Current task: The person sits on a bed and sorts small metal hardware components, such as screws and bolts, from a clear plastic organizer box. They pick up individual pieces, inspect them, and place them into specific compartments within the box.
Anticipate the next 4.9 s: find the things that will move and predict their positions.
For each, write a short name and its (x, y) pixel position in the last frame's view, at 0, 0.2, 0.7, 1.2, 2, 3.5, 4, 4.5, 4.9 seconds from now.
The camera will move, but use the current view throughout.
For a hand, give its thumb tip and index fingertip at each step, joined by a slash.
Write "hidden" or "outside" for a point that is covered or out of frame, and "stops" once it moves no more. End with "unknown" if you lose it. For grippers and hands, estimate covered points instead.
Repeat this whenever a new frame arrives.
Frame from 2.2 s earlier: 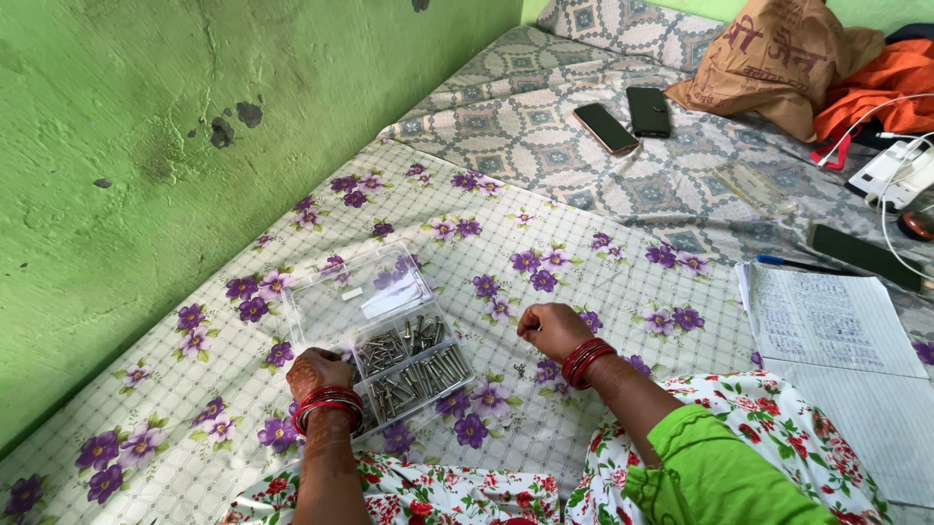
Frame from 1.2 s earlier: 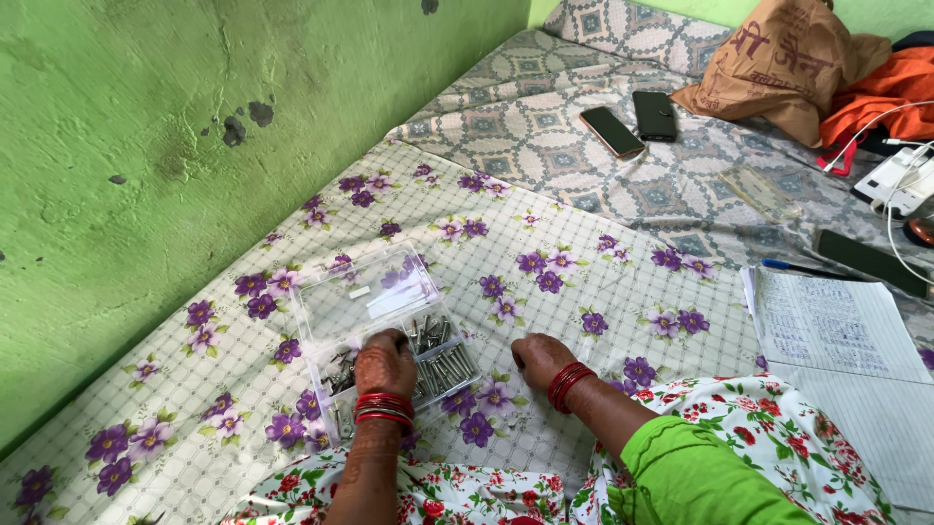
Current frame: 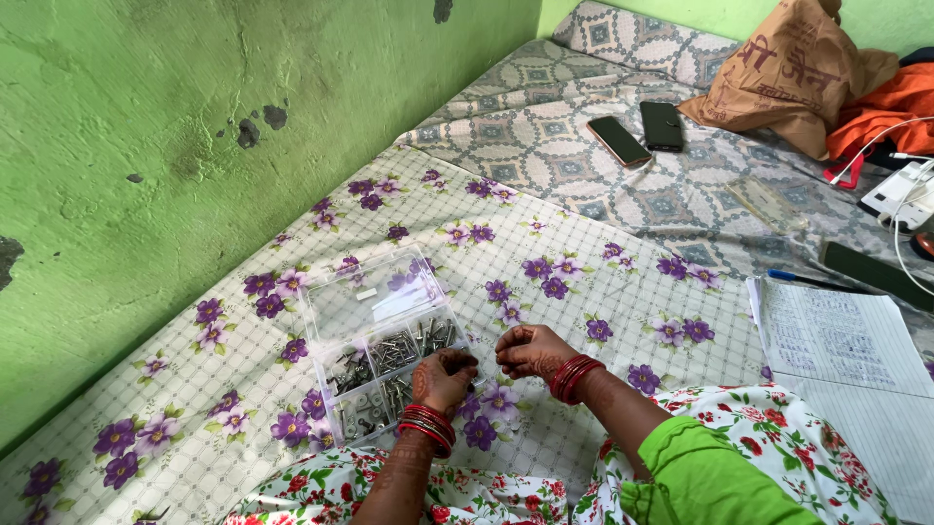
left hand: (474, 367)/(474, 360) (483, 368)/(481, 358) (484, 363)/(485, 363) (487, 365)/(485, 362) (478, 368)/(480, 365) (486, 365)/(481, 356) (482, 358)/(481, 355) (475, 358)/(476, 358) (366, 351)/(365, 350)

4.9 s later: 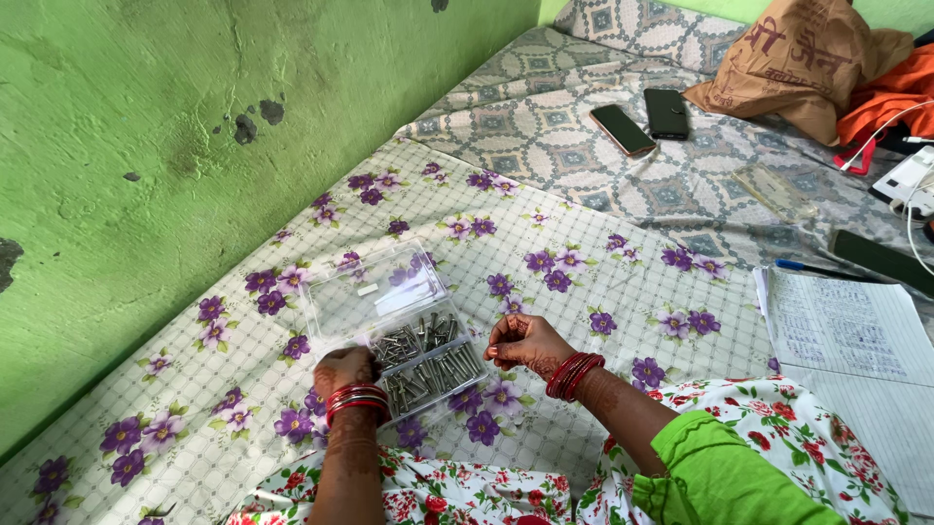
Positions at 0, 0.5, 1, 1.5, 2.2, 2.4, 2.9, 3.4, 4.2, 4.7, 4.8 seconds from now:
left hand: (366, 348)/(365, 347) (386, 346)/(383, 336) (478, 354)/(476, 354) (476, 355)/(480, 359) (479, 356)/(480, 358) (477, 359)/(476, 357) (355, 362)/(346, 363) (361, 350)/(355, 345) (435, 350)/(435, 342) (458, 354)/(458, 347) (473, 359)/(470, 350)
right hand: (491, 348)/(494, 344) (490, 342)/(485, 341) (489, 351)/(485, 344) (484, 354)/(485, 349) (484, 357)/(487, 349) (486, 362)/(487, 356) (494, 356)/(494, 351) (540, 353)/(537, 353) (540, 360)/(538, 362) (511, 350)/(512, 340) (506, 346)/(509, 336)

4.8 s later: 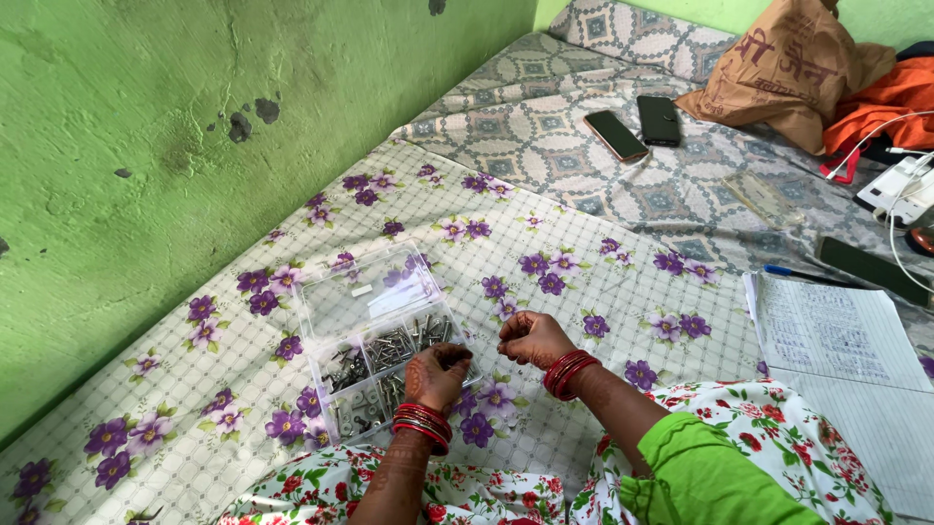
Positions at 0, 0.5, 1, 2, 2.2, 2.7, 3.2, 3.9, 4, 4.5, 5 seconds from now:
small metal screw: (499, 347) (482, 349) (480, 347) (480, 349) (479, 352) (481, 349) (484, 351) hidden hidden hidden hidden
left hand: (468, 360)/(465, 352) (484, 357)/(476, 354) (479, 355)/(477, 353) (475, 356)/(478, 357) (476, 358)/(478, 360) (468, 349)/(476, 361) (487, 361)/(481, 348) (377, 348)/(378, 343) (356, 349)/(355, 347) (355, 358)/(358, 353) (470, 371)/(467, 351)
right hand: (501, 347)/(504, 337) (487, 345)/(489, 337) (486, 346)/(484, 337) (487, 351)/(482, 345) (487, 355)/(483, 348) (485, 348)/(485, 346) (484, 350)/(486, 350) (521, 367)/(510, 368) (522, 370)/(511, 371) (508, 322)/(501, 350) (504, 317)/(466, 353)

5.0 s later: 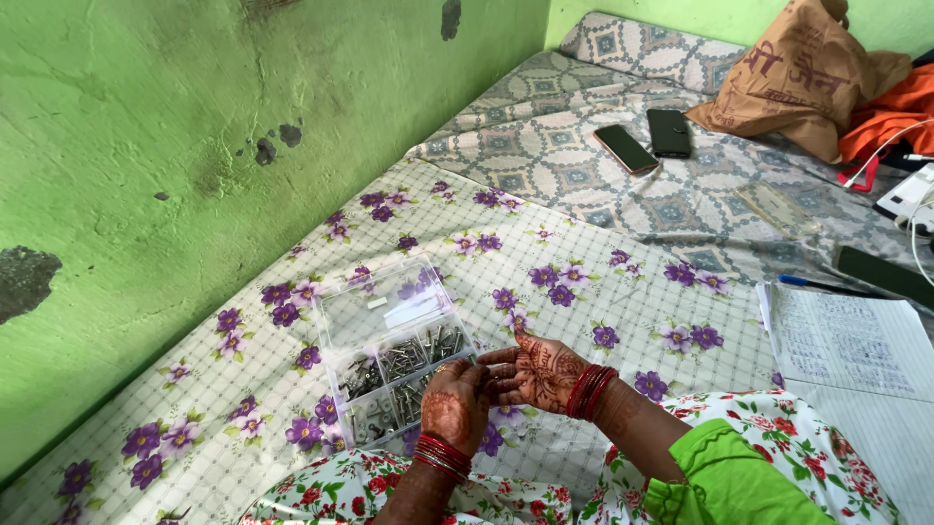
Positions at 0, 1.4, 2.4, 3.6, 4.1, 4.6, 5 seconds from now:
left hand: (482, 380)/(479, 361) (359, 358)/(355, 364) (488, 380)/(484, 366) (487, 375)/(486, 370) (358, 365)/(351, 363) (413, 359)/(414, 355) (456, 370)/(455, 364)
right hand: (516, 328)/(478, 362) (538, 372)/(538, 370) (497, 363)/(499, 368) (493, 370)/(496, 376) (538, 367)/(539, 366) (539, 378)/(539, 380) (532, 378)/(533, 377)

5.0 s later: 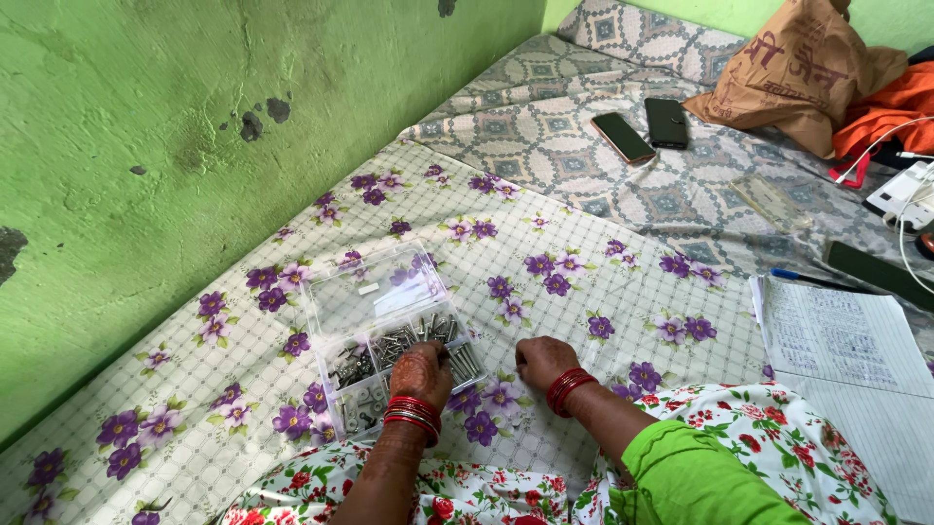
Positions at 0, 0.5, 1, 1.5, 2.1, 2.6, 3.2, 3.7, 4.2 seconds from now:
clear plastic organizer box: (388, 338) (388, 338) (388, 338) (388, 338) (388, 338) (388, 338) (390, 337) (387, 340) (414, 347)
left hand: (447, 359)/(445, 353) (448, 357)/(447, 354) (449, 359)/(450, 355) (472, 372)/(470, 360) (472, 362)/(471, 353) (433, 347)/(438, 342) (339, 357)/(308, 350) (343, 371)/(340, 375) (356, 373)/(352, 375)
right hand: (523, 367)/(523, 367) (524, 370)/(526, 371) (531, 368)/(530, 372) (490, 363)/(493, 364) (479, 355)/(478, 359) (476, 370)/(471, 364) (486, 381)/(471, 377) (485, 382)/(472, 378) (490, 377)/(505, 379)

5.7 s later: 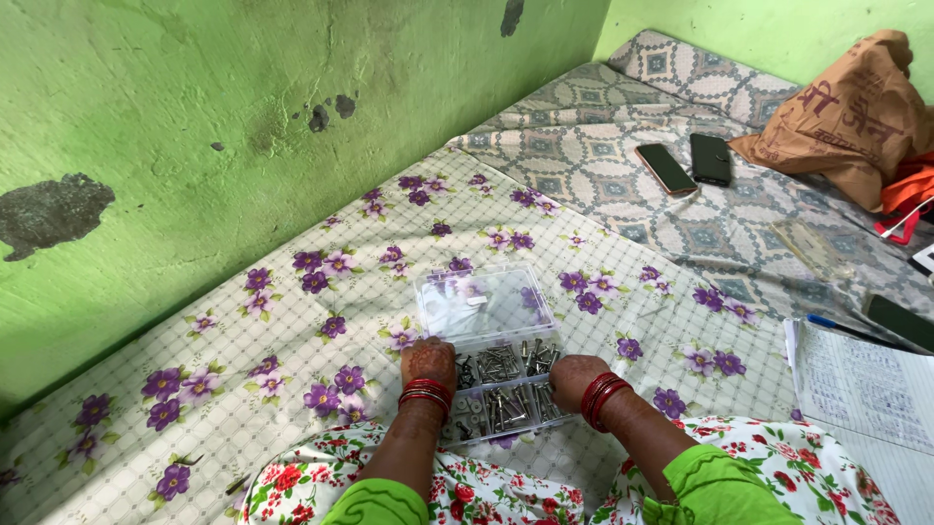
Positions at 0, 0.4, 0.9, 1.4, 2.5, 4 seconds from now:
left hand: (445, 363)/(444, 360) (443, 362)/(445, 360) (427, 354)/(432, 349) (426, 354)/(431, 349) (428, 350)/(428, 342) (440, 369)/(405, 353)
right hand: (559, 396)/(565, 395) (542, 373)/(552, 379) (491, 362)/(489, 362) (451, 365)/(447, 367) (454, 353)/(452, 347) (456, 351)/(458, 345)

